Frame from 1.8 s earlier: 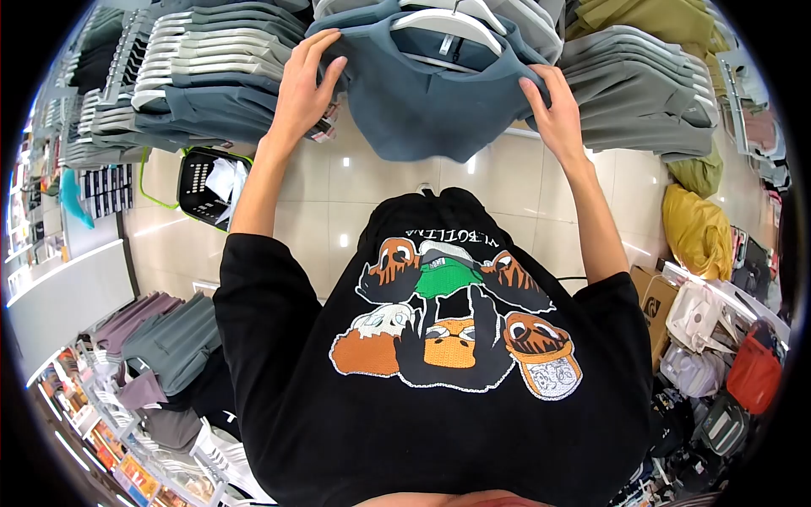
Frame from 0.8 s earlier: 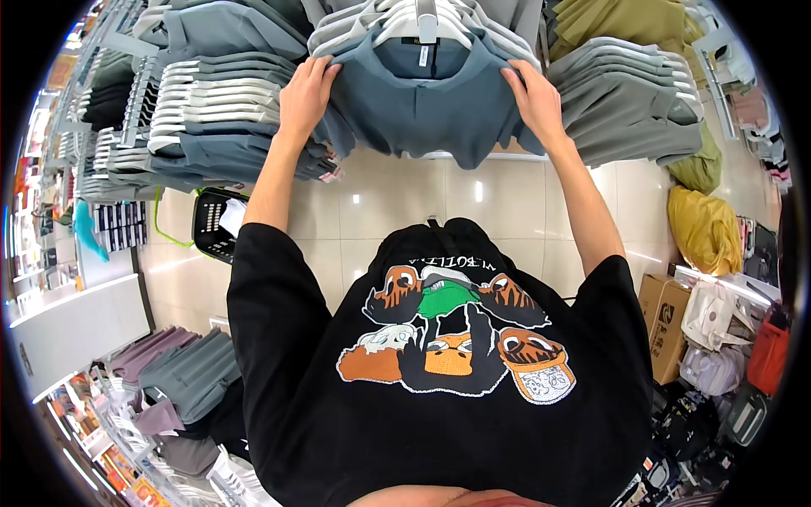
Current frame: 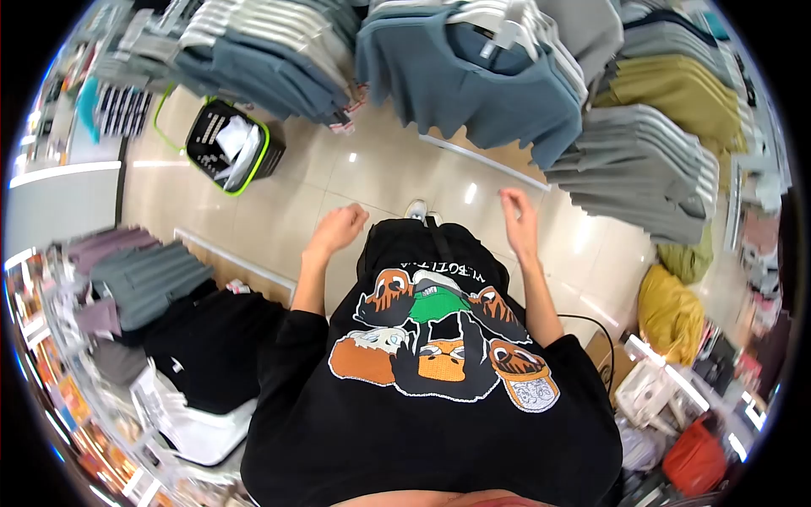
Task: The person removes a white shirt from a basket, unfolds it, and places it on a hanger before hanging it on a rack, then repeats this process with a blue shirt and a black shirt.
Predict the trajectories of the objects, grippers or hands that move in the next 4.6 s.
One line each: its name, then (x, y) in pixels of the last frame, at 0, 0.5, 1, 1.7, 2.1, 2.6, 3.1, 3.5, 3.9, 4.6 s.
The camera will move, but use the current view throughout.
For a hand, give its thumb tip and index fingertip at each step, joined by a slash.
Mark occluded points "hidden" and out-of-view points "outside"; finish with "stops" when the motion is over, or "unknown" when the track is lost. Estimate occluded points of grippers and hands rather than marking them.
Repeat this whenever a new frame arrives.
white T-shirt with a small logo: (234, 136) (234, 136) (234, 136) (234, 136) (234, 136) (233, 138) (207, 140) (203, 149) (179, 145) (142, 165)
left hand: (368, 211)/(358, 215) (331, 260)/(324, 274) (236, 258)/(237, 259) (173, 230)/(174, 232) (171, 205)/(173, 205) (198, 180)/(199, 178) (193, 158)/(199, 161) (205, 159)/(210, 157) (172, 153)/(176, 151) (120, 204)/(127, 201)
right hand: (504, 194)/(502, 189) (401, 212)/(399, 213) (284, 206)/(287, 207) (195, 203)/(197, 206) (202, 173)/(203, 175) (237, 141)/(250, 140) (208, 162)/(211, 160) (207, 160)/(207, 163) (210, 144)/(216, 154) (145, 125)/(153, 125)

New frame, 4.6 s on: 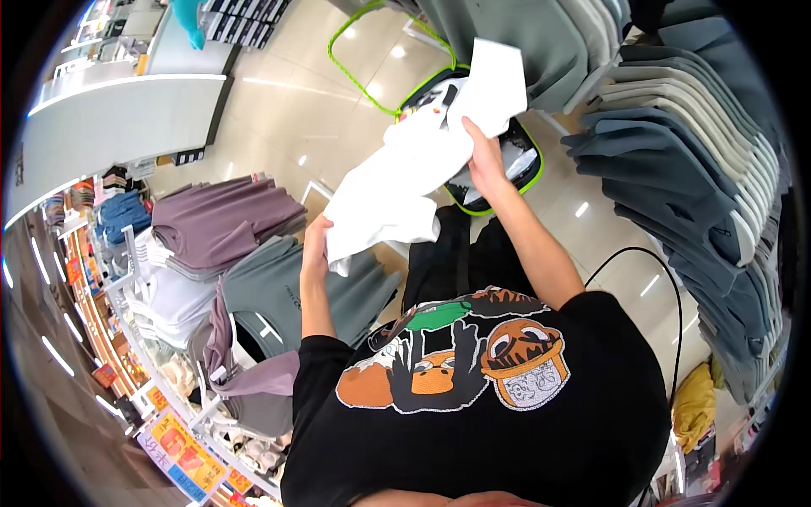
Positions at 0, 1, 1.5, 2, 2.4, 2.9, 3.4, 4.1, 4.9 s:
white T-shirt with a small logo: (412, 171) (615, 258) (605, 383) (604, 438) (596, 473) (582, 496) (575, 504) outside outside
left hand: (330, 216)/(339, 207) (591, 239)/(596, 251) (577, 381)/(586, 372) (609, 434)/(601, 428) (611, 473)/(609, 464) outside/(592, 506) outside outside outside
right hand: (463, 116)/(459, 111) (594, 329)/(609, 306) (608, 389)/(613, 369) (588, 435)/(595, 427) (559, 480)/(561, 472) (514, 506)/(511, 502) (557, 488)/(554, 477) outside outside

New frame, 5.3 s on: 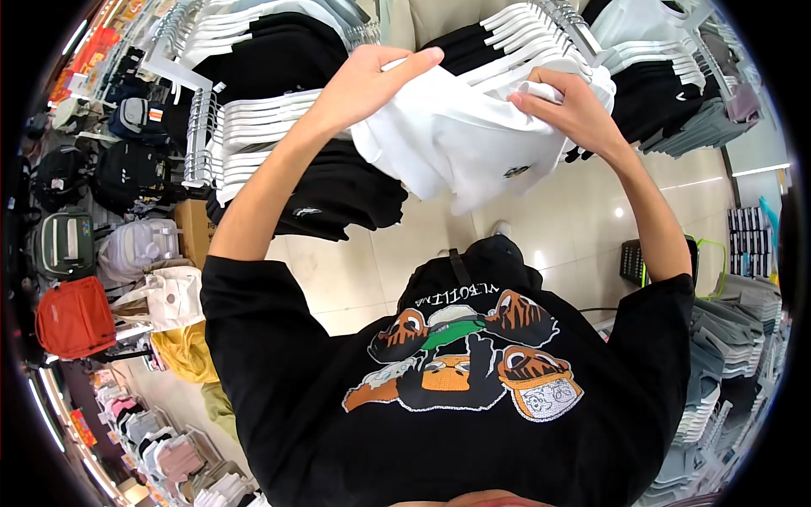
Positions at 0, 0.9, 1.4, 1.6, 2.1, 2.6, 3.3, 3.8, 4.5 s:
white T-shirt with a small logo: (463, 137) (443, 143) (380, 137) (375, 126) (375, 105) (370, 113) (403, 172) (426, 220) (561, 198)
white plastic hanger: hidden hidden hidden hidden (381, 83) (376, 74) (501, 127) (550, 186) (557, 189)
left hand: (439, 55)/(422, 82) (372, 106)/(381, 115) (357, 112)/(366, 121) (356, 112)/(363, 121) (353, 101)/(357, 108) (333, 113)/(336, 93) (362, 147)/(373, 142) (410, 160)/(403, 150) (607, 149)/(593, 157)
right hand: (515, 96)/(534, 103) (501, 92)/(498, 86) (358, 74)/(358, 71) (363, 84)/(375, 74) (375, 93)/(376, 71) (381, 89)/(374, 79) (544, 169)/(544, 178) (608, 214)/(609, 229) (580, 214)/(581, 214)

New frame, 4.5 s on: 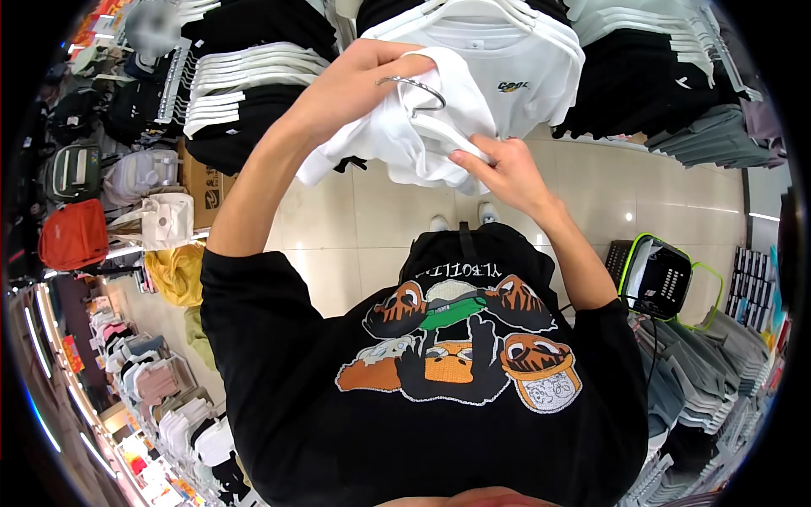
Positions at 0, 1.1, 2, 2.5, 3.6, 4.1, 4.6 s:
white T-shirt with a small logo: (405, 129) (422, 134) (430, 109) (467, 130) (479, 113) (461, 101) (455, 97)
white plastic hanger: (431, 127) (577, 97) (454, 18) (570, 76) (560, 35) (483, 20) (486, 15)
left hand: (430, 66)/(435, 82) (509, 66)/(493, 65) (377, 2)/(369, 25) (534, 78)/(524, 66) (433, 68)/(428, 54) (416, 60)/(397, 62) (377, 65)/(366, 71)
right hand: (454, 155)/(470, 159) (518, 149)/(501, 131) (614, 121)/(612, 112) (575, 100)/(578, 93) (567, 26)/(553, 24) (497, 15)/(494, 12) (580, 68)/(580, 63)

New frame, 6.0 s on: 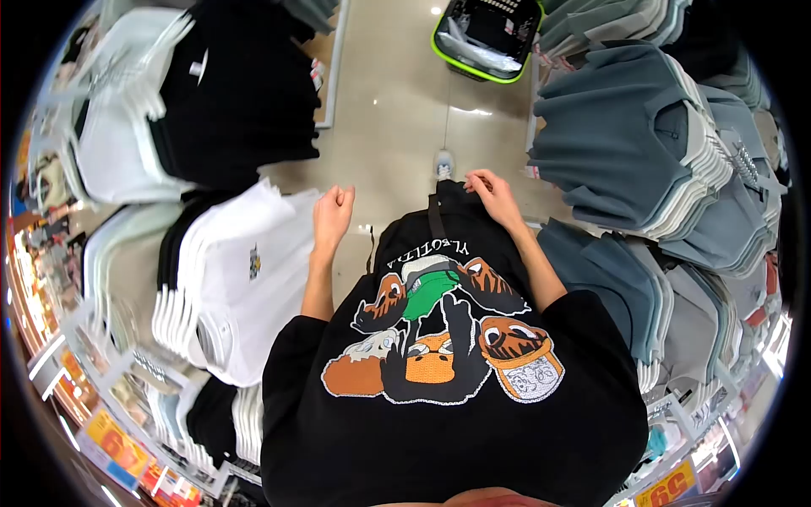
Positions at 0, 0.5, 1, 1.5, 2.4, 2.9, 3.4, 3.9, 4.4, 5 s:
black T-shirt: (488, 25) (488, 25) (488, 25) (488, 25) outside outside outside outside outside outside
left hand: (355, 188)/(342, 202) (463, 70)/(449, 71) (464, 6)/(454, 9) (456, 16)/(451, 21) outside outside outside (339, 6)/(323, 0) outside outside
right hand: (471, 176)/(467, 175) (503, 76)/(497, 80) (479, 25)/(479, 27) (482, 41)/(482, 45) outside outside outside outside outside outside

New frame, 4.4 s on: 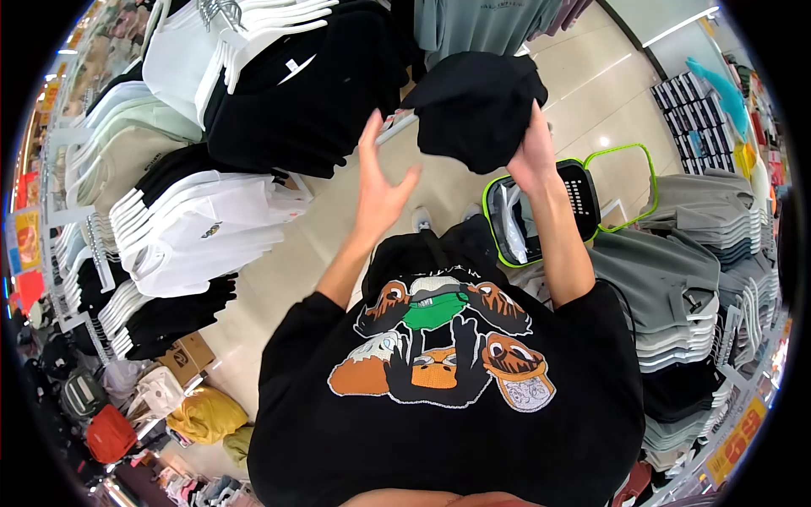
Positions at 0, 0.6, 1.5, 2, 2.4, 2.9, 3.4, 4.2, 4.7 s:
black T-shirt: (475, 108) (438, 114) (354, 125) (312, 124) (334, 123) (308, 149) (324, 124) (351, 130) (343, 136)
left hand: (421, 163)/(381, 113) (357, 65)/(375, 40) (386, 48)/(381, 40) (238, 73)/(242, 61) (242, 63)/(263, 55) (287, 77)/(287, 67) (217, 104)/(221, 90) (288, 127)/(264, 123) (248, 125)/(248, 120)
right hand: (527, 91)/(494, 79) (517, 78)/(496, 80) (382, 75)/(392, 67) (342, 78)/(369, 73) (333, 74)/(371, 75) (328, 70)/(348, 67) (391, 34)/(403, 18) (415, 33)/(406, 25) (437, 60)/(431, 60)

